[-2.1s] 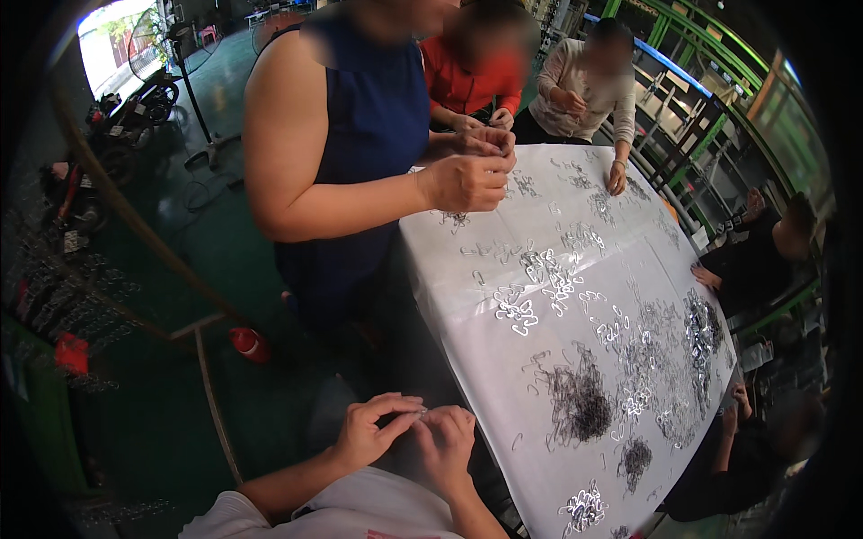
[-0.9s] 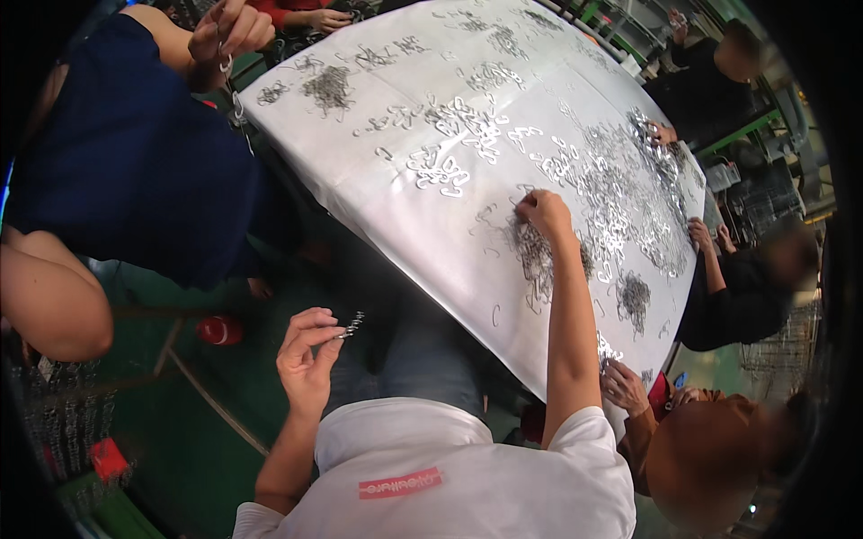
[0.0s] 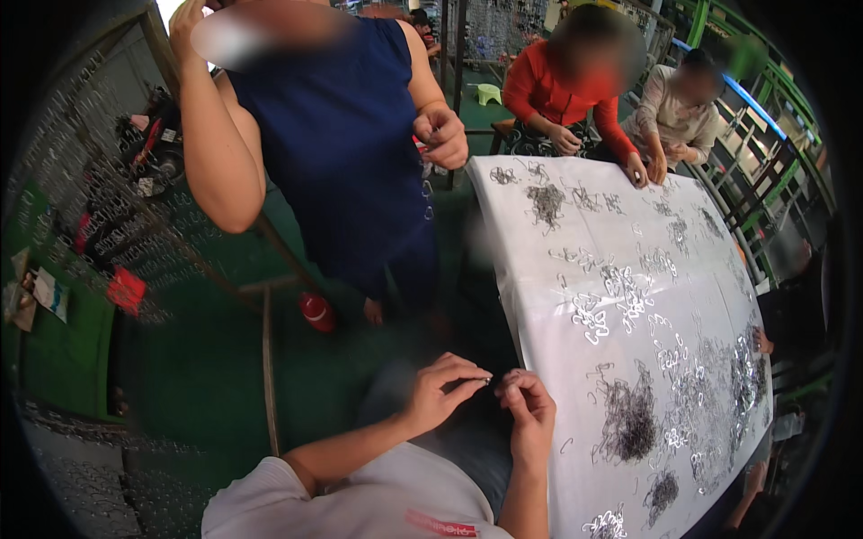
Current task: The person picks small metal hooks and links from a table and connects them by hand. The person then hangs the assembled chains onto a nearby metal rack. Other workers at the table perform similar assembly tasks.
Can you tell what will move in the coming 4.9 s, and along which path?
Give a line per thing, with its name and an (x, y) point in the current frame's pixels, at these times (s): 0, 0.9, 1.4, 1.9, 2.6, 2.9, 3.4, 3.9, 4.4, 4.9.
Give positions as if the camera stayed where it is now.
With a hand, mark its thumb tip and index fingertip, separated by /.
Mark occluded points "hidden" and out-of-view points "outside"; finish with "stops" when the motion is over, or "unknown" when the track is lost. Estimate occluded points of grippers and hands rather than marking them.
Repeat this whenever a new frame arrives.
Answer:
chain of metal hooks and links: (487, 381) (498, 381) (505, 395) (495, 393) (498, 388) (487, 373) (485, 388) (493, 393) (504, 394) (495, 391)
left hand: (479, 383)/(486, 373) (500, 339)/(507, 331) (581, 324)/(583, 323) (565, 324)/(566, 319) (491, 385)/(497, 379) (481, 371)/(487, 367) (475, 371)/(483, 371) (484, 386)/(492, 381) (491, 390)/(498, 384) (486, 393)/(495, 386)
right hand: (510, 385)/(509, 383) (508, 390)/(511, 387) (502, 402)/(505, 401) (501, 402)/(505, 399) (491, 397)/(496, 393) (481, 388)/(488, 386) (478, 396)/(489, 389) (612, 381)/(614, 381) (606, 357)/(608, 358) (614, 352)/(605, 354)

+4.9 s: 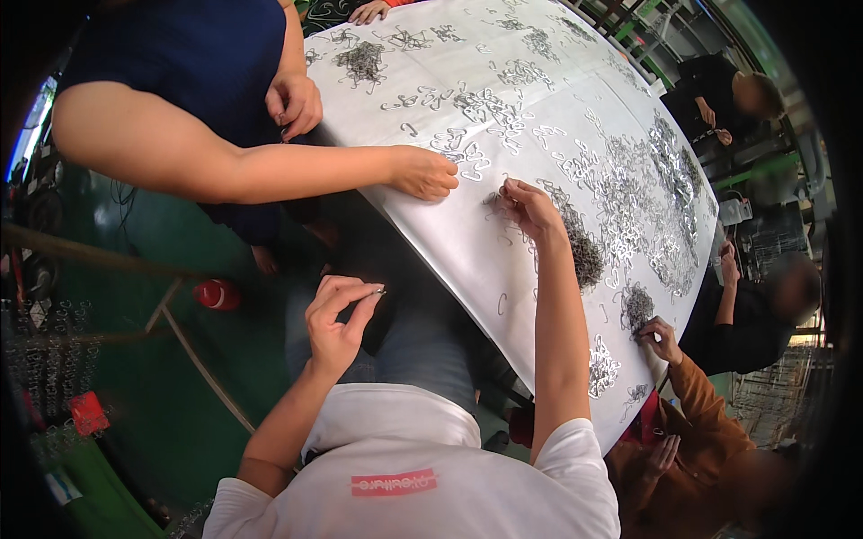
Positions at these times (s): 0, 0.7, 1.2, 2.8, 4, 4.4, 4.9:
chain of metal hooks and links: (380, 291) (402, 284) (395, 291) (390, 298) (373, 302) (374, 302) (383, 291)
thin dark wire hook: (507, 181) (410, 289) hidden hidden hidden hidden hidden
left hand: (373, 297)/(376, 287) (392, 288)/(394, 278) (418, 216)/(422, 206) (375, 306)/(377, 294) (367, 304)/(367, 294) (370, 304)/(371, 294) (374, 294)/(376, 285)
right hand: (508, 182)/(500, 188) (417, 281)/(417, 281) (410, 300)/(417, 296) (381, 315)/(387, 309) (495, 198)/(501, 198) (542, 300)/(546, 297) (500, 215)/(509, 217)

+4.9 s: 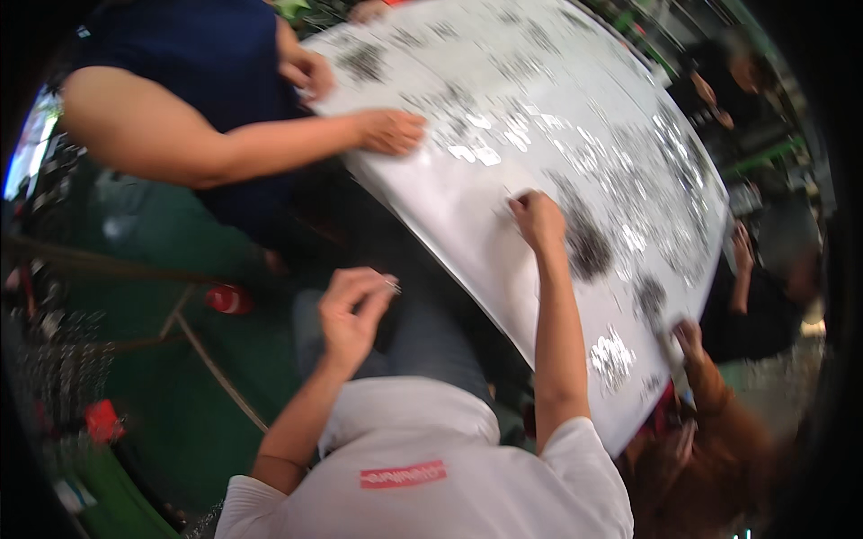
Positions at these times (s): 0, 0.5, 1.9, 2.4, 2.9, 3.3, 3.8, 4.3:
chain of metal hooks and links: (394, 286) (398, 282) (412, 272) (416, 291) (414, 272) (400, 271) (405, 265) (405, 281)
flat silver metal link: hidden hidden hidden (433, 202) (410, 268) hidden hidden hidden
left hand: (384, 289)/(387, 280) (395, 289)/(395, 276) (466, 160)/(465, 150) (430, 197)/(428, 189) (401, 276)/(400, 260) (392, 275)/(395, 262) stops
right hand: (508, 208)/(517, 209) (499, 199)/(503, 200) (420, 285)/(419, 280) (425, 286)/(418, 285) (415, 284)/(422, 278) (520, 213)/(529, 204) (553, 177)/(555, 175) (545, 173)/(543, 169)

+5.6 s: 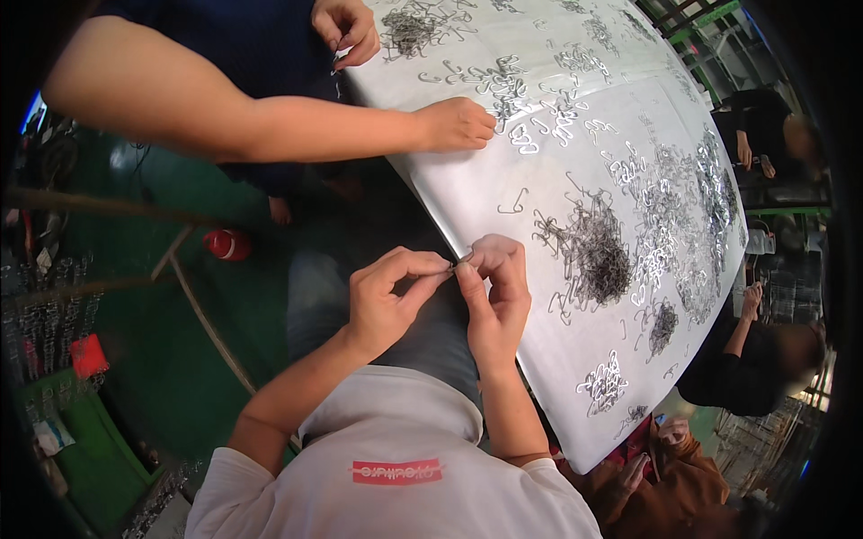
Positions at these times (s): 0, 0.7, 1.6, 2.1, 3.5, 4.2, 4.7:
chain of metal hooks and links: (450, 268) (458, 284) (435, 260) (417, 259) (421, 259) (439, 246) (419, 245)
thin dark wire hook: (514, 203) (514, 203) (514, 203) (514, 203) (514, 203) (514, 203) (515, 185)
left hand: (439, 270)/(438, 259) (514, 149)/(524, 143) (421, 267)/(420, 257) (405, 262)/(409, 250) (472, 122)/(478, 119) (423, 252)/(427, 241) (404, 252)/(408, 241)
right hand: (457, 267)/(463, 264) (457, 296)/(467, 290) (434, 281)/(444, 267) (566, 176)/(570, 175) (423, 273)/(430, 269) (429, 265)/(435, 261) (513, 192)/(523, 194)

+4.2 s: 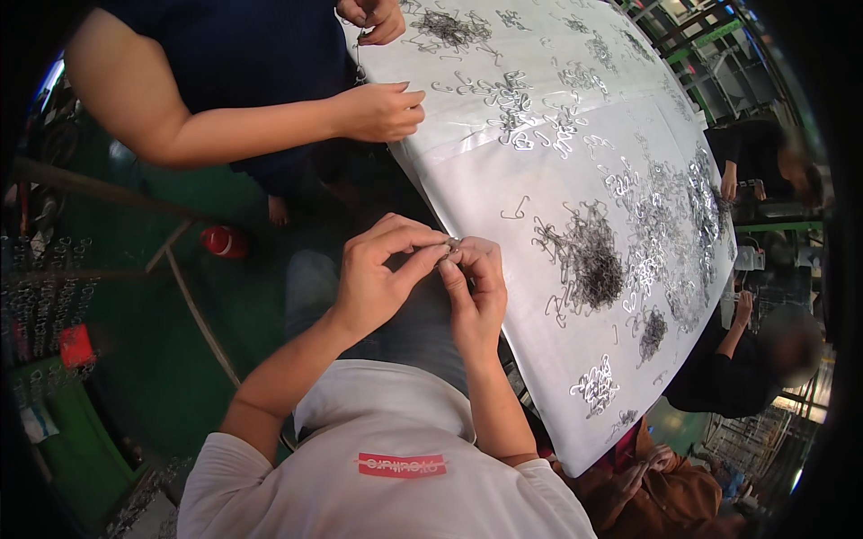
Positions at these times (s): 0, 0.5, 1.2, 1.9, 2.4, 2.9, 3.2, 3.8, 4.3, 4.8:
chain of metal hooks and links: (450, 245) (432, 243) (442, 252) (435, 259) (434, 265) (439, 273) (436, 267) (430, 260) (425, 270) (430, 261)
thin dark wire hook: (515, 210) (515, 198) (473, 294) hidden hidden hidden hidden hidden hidden hidden
left hand: (435, 250)/(441, 239) (417, 249)/(423, 238) (427, 259)/(432, 248) (476, 173)/(476, 160) (485, 135)/(487, 134) (437, 253)/(442, 240) (426, 263)/(432, 252) (418, 261)/(423, 251) stops
right hand: (439, 263)/(445, 260) (514, 204)/(523, 206) (475, 252)/(470, 248) (452, 267)/(455, 263) (432, 277)/(438, 273) (447, 275)/(449, 271) (477, 265)/(480, 255) (557, 234)/(558, 241) (564, 224)/(572, 228) (565, 211)/(567, 214)

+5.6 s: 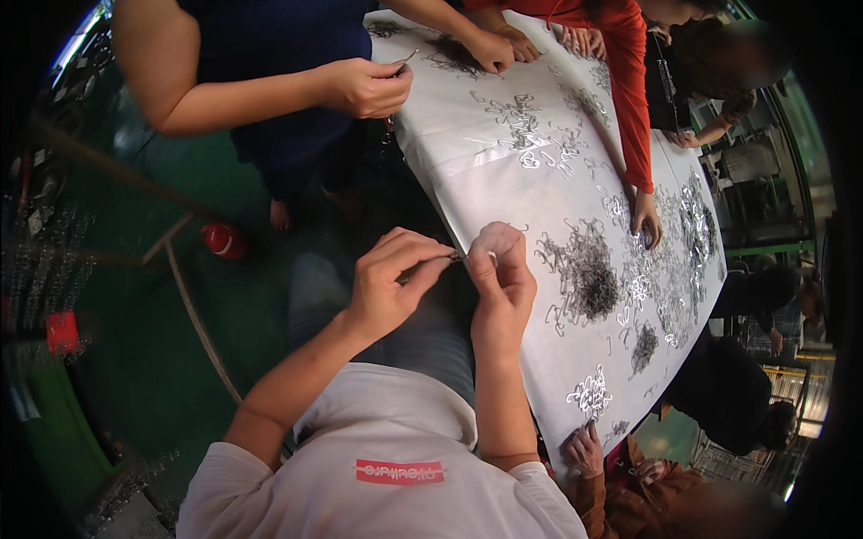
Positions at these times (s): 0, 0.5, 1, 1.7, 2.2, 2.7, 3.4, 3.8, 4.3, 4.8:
chain of metal hooks and links: (454, 256) (449, 275) (433, 283) (440, 254) (403, 261) (390, 259) (374, 263) (354, 272) (331, 270) (302, 256)
flat silver metal link: hidden hidden (495, 166) (438, 251) hidden hidden hidden hidden hidden hidden
thin dark wire hook: hidden hidden hidden hidden hidden hidden (538, 216) (548, 219) (363, 238) (293, 214)
left hand: (439, 256)/(445, 244) (502, 148)/(501, 139) (496, 170)/(497, 162) (426, 256)/(432, 239) (385, 254)/(389, 242) (356, 248)/(357, 234) (340, 252)/(341, 236) (345, 262)/(347, 246) (334, 250)/(331, 228) (294, 236)/(283, 222)
right hand: (471, 250)/(474, 248) (449, 290)/(456, 284) (451, 284)/(458, 282) (425, 274)/(431, 268) (476, 253)/(484, 245) (566, 227)/(568, 227) (541, 217)/(545, 217) (545, 213)/(546, 213) (362, 222)/(368, 222) (287, 193)/(292, 194)

